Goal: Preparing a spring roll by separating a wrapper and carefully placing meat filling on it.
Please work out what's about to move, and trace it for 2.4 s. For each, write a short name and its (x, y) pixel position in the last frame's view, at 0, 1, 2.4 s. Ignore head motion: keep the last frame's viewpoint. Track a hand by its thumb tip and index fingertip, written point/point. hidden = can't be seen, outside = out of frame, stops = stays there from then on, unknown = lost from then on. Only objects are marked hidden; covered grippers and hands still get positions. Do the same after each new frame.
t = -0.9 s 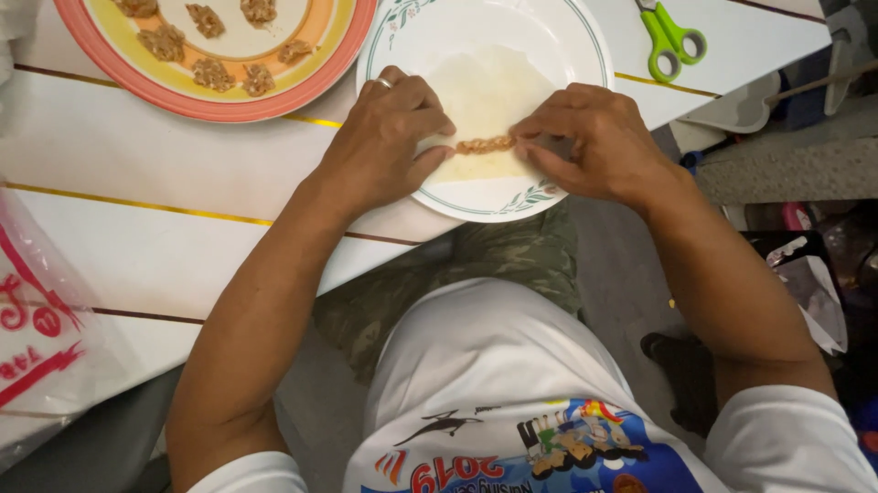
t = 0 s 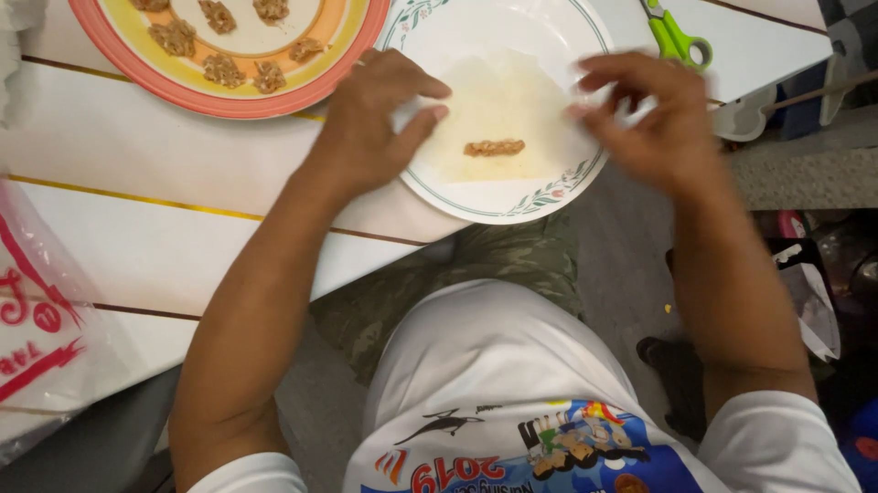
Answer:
left hand: (444, 107)/(446, 95) (432, 103)/(438, 94) (473, 178)/(470, 138)
right hand: (573, 104)/(575, 68) (522, 185)/(525, 166) (532, 160)/(531, 160)

